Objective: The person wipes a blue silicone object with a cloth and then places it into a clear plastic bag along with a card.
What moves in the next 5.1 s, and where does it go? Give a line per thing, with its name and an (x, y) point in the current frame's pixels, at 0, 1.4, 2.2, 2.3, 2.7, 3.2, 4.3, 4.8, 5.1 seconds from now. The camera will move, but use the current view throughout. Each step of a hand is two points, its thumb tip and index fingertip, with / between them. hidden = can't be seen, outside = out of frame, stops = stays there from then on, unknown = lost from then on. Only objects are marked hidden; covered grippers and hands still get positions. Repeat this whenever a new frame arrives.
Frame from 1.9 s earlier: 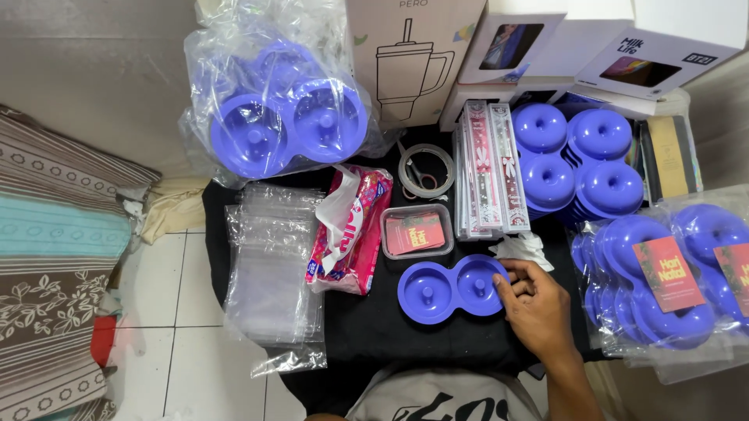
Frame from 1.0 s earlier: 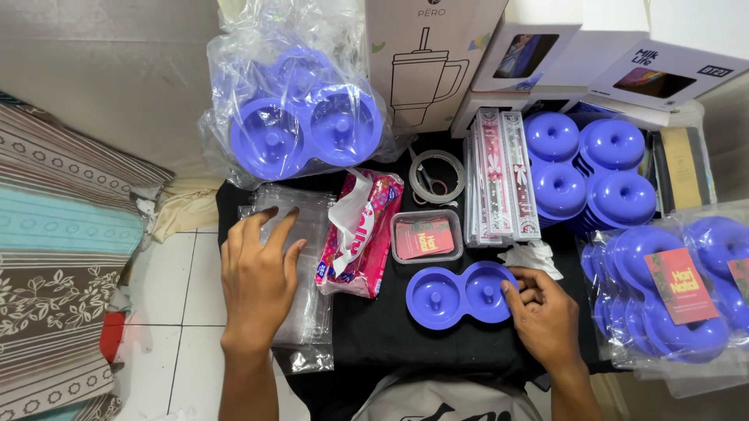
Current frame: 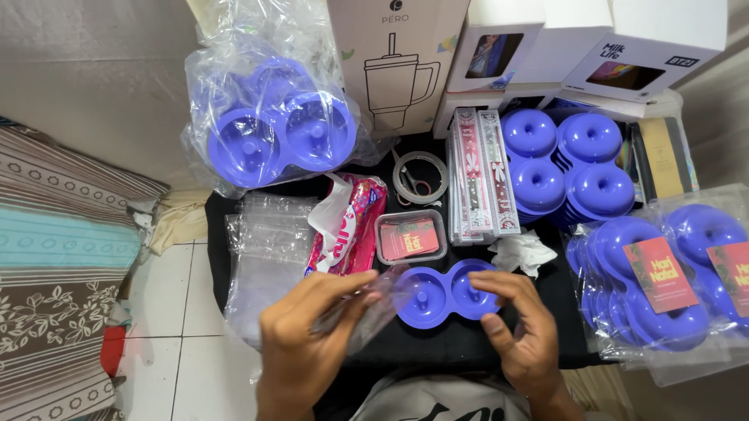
blue silicone double donut mold: (449, 294) (449, 294) (449, 294) (449, 294) (448, 293) (494, 297) (520, 301) (498, 268) (486, 269)
clear plastic bag: (357, 310) (440, 306) (439, 318) (439, 318) (421, 313) (416, 314) (415, 309) (435, 324) (438, 319)
left hand: (376, 295)/(373, 276) (432, 300)/(443, 295) (433, 334)/(434, 303) (427, 314)/(425, 305) (403, 293)/(405, 297) (398, 300)/(400, 303) (404, 294)/(404, 294) (425, 318)/(422, 317) (432, 320)/(426, 313)
right hand: (485, 314)/(475, 283) (477, 297)/(480, 269) (502, 283)/(495, 283) (503, 283)/(490, 283) (488, 286)/(500, 282) (543, 278)/(543, 265) (564, 308)/(580, 263) (557, 275)/(571, 231) (541, 273)/(551, 230)

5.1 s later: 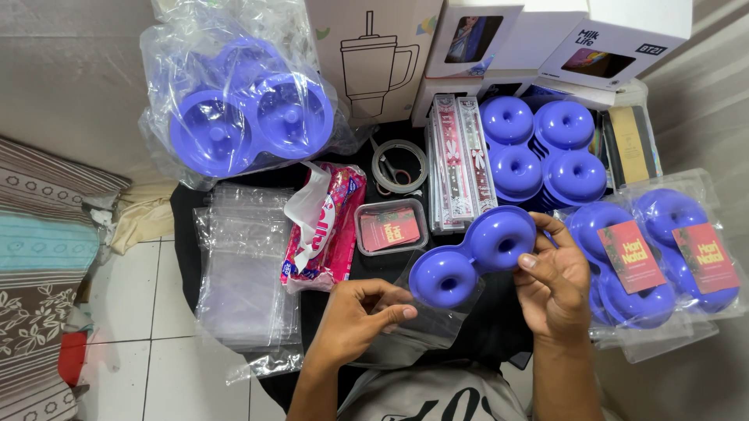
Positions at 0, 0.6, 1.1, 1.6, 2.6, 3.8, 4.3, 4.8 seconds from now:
blue silicone double donut mold: (472, 257) (461, 263) (457, 263) (451, 270) (451, 269) (437, 289) (422, 309) (420, 303)
left hand: (418, 310)/(411, 304) (432, 319)/(411, 311) (434, 321)/(415, 300) (440, 312)/(424, 281) (437, 317)/(428, 293) (439, 327)/(431, 302) (437, 322)/(427, 296) (424, 339)/(406, 316)
right hand: (525, 259)/(533, 217) (511, 254)/(514, 216) (507, 255)/(512, 218) (494, 266)/(504, 224) (495, 263)/(504, 227) (475, 277)/(476, 240) (453, 298)/(452, 259) (457, 291)/(459, 254)

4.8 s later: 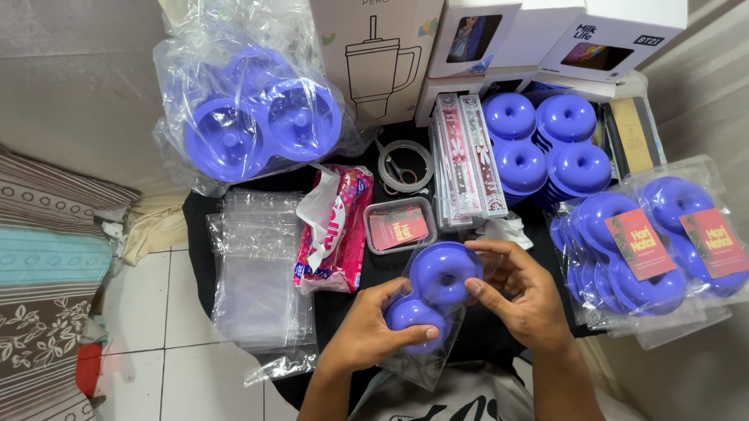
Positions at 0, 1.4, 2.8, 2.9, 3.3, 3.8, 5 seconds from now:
blue silicone double donut mold: (432, 298) (436, 323) (470, 291) (470, 291) (469, 290) (452, 285) (441, 289)
clear plastic bag: (432, 313) (441, 317) (480, 282) (480, 282) (479, 282) (462, 282) (452, 286)
red Hari Natal card: hidden hidden hidden hidden (411, 233) (421, 234) (521, 290)
left hand: (437, 333)/(419, 312) (422, 309)/(427, 306) (401, 238)/(390, 223) (397, 238)/(389, 219) (394, 223)/(385, 224) (403, 238)/(405, 232) (436, 327)/(434, 287)
right hand: (468, 285)/(468, 248) (460, 314)/(462, 292) (501, 277)/(504, 262) (502, 278)/(505, 262) (501, 279)/(505, 262) (489, 280)/(496, 260) (517, 286)/(522, 252)

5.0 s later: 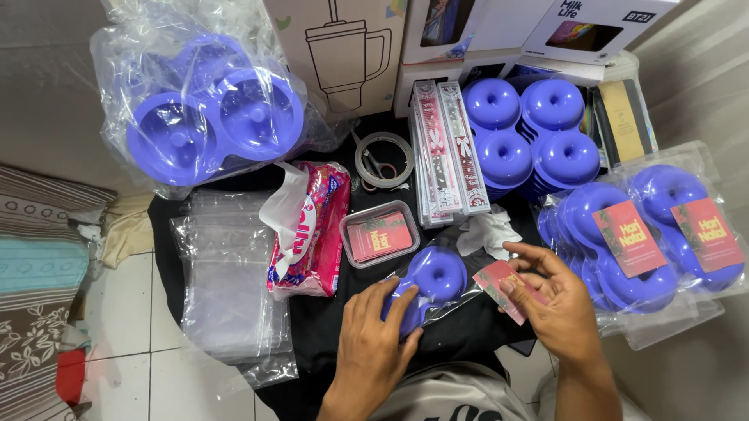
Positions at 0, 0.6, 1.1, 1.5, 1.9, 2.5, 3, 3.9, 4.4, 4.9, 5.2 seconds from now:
blue silicone double donut mold: (421, 290) (396, 295) (399, 284) (399, 282) (399, 282) stops
clear plastic bag: (433, 287) (420, 295) (419, 284) (420, 281) (420, 281) (417, 285) stops
red Hari Natal card: (506, 289) (500, 280) (493, 283) (490, 277) (503, 267) (488, 266) (471, 291) (461, 286) (446, 283) stops
left hand: (417, 330)/(413, 288) (376, 332)/(398, 287) (382, 318)/(398, 279) (383, 315)/(397, 279) (383, 315)/(396, 280) (387, 321)/(400, 283) (389, 323)/(402, 286) (389, 322)/(402, 284) (387, 318)/(400, 284) stops
right hand: (501, 284)/(506, 249) (517, 273)/(505, 243) (496, 270)/(514, 229) (491, 296)/(508, 281) (513, 277)/(516, 267) (502, 269)/(492, 274) (481, 290)/(482, 275) (487, 281)/(483, 268) (492, 270)/(479, 267) (496, 287)/(478, 276) (495, 288)/(473, 275)

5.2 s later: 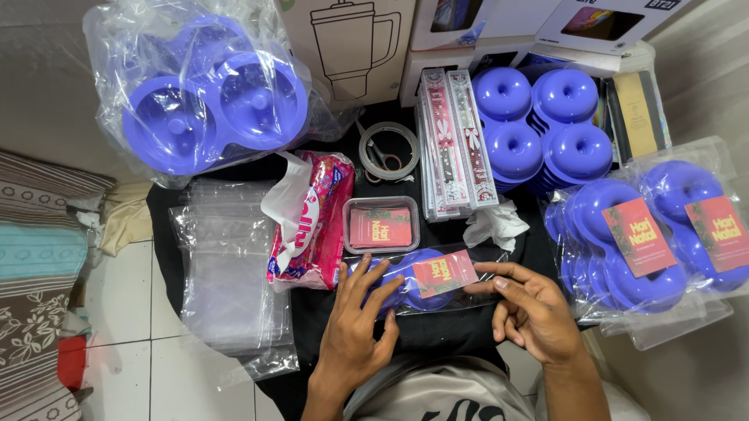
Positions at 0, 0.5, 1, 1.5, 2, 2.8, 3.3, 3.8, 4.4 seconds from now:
blue silicone double donut mold: (403, 282) (401, 282) (402, 285) (403, 287) (402, 286) (413, 312) (419, 314) (422, 320) (424, 326)
clear plastic bag: (424, 282) (422, 282) (422, 284) (422, 285) (422, 284) (423, 302) (421, 305) (421, 312) (423, 321)
red Hari Natal card: (445, 274) (436, 278) (425, 283) (417, 287) (404, 286) (418, 329) (421, 328) (421, 333) (428, 336)
left hand: (388, 310)/(402, 279) (389, 312)/(401, 278) (389, 311)/(397, 276) (389, 312)/(395, 275) (392, 312)/(397, 276) (421, 328)/(407, 303) (410, 302)/(399, 280) (393, 277)/(394, 266) (389, 273)/(391, 264)
right hand: (497, 283)/(475, 269) (489, 285)/(466, 270) (480, 291)/(457, 276) (472, 297)/(447, 286) (452, 296)/(433, 284) (489, 292)/(495, 262) (434, 307)/(432, 290) (445, 262)/(432, 262) (453, 264)/(449, 257)

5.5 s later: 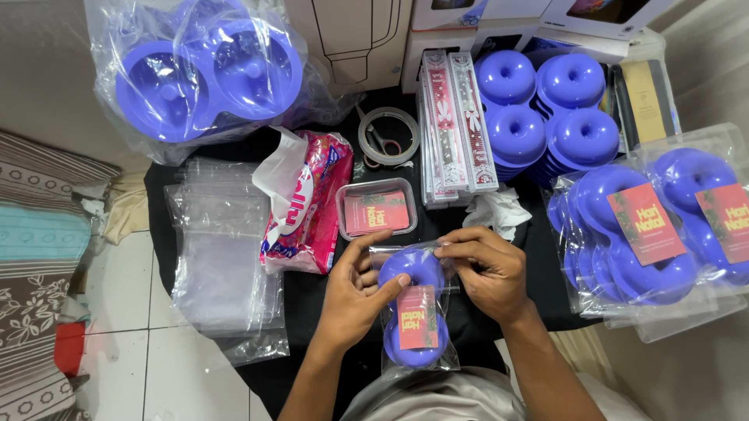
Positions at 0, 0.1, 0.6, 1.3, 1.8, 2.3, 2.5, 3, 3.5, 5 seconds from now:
blue silicone double donut mold: (413, 306) (413, 306) (414, 291) (418, 286) (423, 282) (420, 283) (424, 282) (427, 281) (425, 285) (426, 303)
clear plastic bag: (414, 304) (415, 304) (415, 290) (418, 286) (423, 282) (420, 283) (424, 282) (427, 281) (425, 285) (426, 303)
red Hari Natal card: (417, 317) (417, 317) (418, 302) (424, 297) (429, 292) (427, 292) (431, 293) (432, 291) (429, 296) (431, 315)
left hand: (408, 280)/(390, 235) (407, 280)/(389, 236) (405, 269)/(379, 228) (406, 272)/(382, 235) (393, 264)/(385, 257) (391, 262)/(384, 254) (394, 261)/(387, 255) (395, 259)/(389, 252) (391, 263)/(385, 263) (389, 254)/(391, 254)
right hand: (452, 246)/(439, 254) (454, 247)/(439, 255) (439, 260)/(443, 262) (449, 250)/(447, 270) (456, 246)/(454, 264) (456, 246)/(465, 272) (458, 244)/(466, 268) (459, 244)/(464, 269) (454, 249)/(461, 271) (450, 240)/(449, 243)

